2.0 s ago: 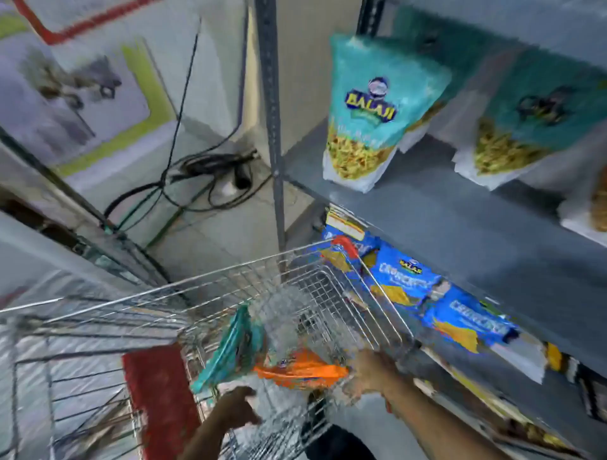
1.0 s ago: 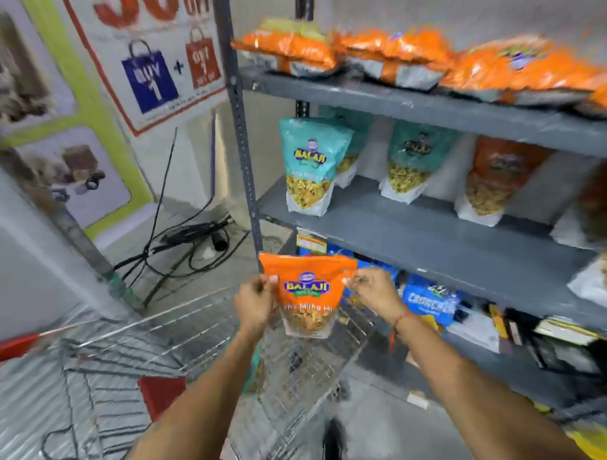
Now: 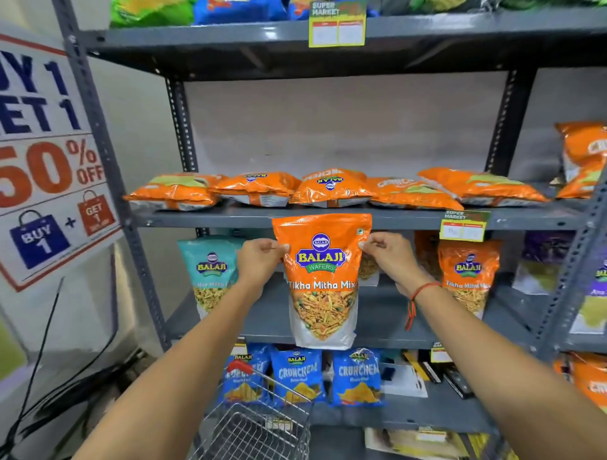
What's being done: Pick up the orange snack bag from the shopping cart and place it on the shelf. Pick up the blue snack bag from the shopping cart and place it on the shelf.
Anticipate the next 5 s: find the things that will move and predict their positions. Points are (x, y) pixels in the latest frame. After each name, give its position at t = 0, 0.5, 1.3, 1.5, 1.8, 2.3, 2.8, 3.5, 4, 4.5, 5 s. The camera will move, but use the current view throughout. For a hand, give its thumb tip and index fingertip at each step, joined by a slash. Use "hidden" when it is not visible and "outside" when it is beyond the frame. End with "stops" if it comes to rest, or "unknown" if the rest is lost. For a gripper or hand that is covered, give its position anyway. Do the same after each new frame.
orange Balaji snack bag: (322, 280) (366, 281) (372, 280) stops
teal Balaji snack bag: outside outside outside outside outside outside outside (197, 409) (263, 275) (275, 262) (289, 278)
left hand: (288, 245)/(285, 255) (345, 260)/(344, 268) (343, 260)/(339, 260) (310, 265)/(305, 265) (205, 307)/(199, 312) outside outside (152, 416)/(157, 421) (216, 252)/(217, 255) (230, 234)/(233, 237) (256, 261)/(258, 265)
right hand: (360, 241)/(361, 252) (395, 258)/(394, 265) (397, 251)/(404, 255) (366, 244)/(373, 248) (266, 283)/(267, 278) (187, 449)/(178, 452) outside (222, 382)/(239, 385) (289, 246)/(309, 260) (301, 231)/(310, 242) (308, 257)/(317, 267)

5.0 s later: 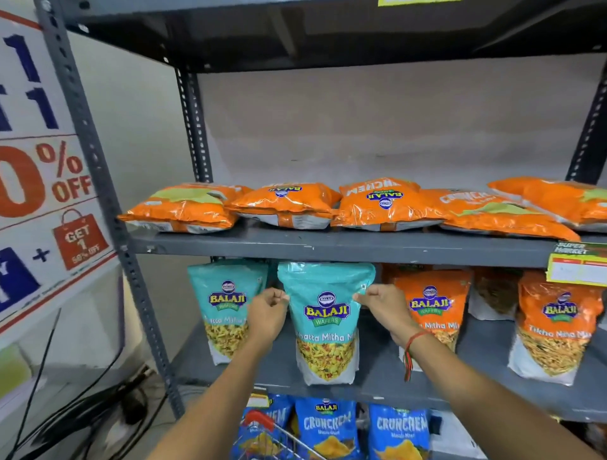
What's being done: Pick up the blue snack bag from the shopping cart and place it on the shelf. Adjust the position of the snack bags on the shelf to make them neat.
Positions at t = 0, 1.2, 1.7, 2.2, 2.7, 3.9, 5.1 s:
orange Balaji snack bag: (432, 315) (432, 315) (432, 315) (432, 315) (426, 322) (413, 323) (413, 323)
teal Balaji snack bag: (326, 321) (339, 316) stops
orange Balaji snack bag: (556, 326) (556, 326) (556, 326) (556, 326) (556, 326) (569, 325) (580, 328)
left hand: (286, 300)/(288, 304) (328, 352)/(314, 337) (330, 345)/(315, 340) (409, 377)/(394, 361) (428, 361)/(409, 342) (550, 380)/(511, 353) (342, 385)/(316, 369)
right hand: (353, 296)/(366, 311) (341, 361)/(346, 341) (351, 365)/(368, 335) (456, 391)/(467, 375) (447, 366)/(446, 345) (575, 379)/(588, 359) (402, 383)/(408, 365)

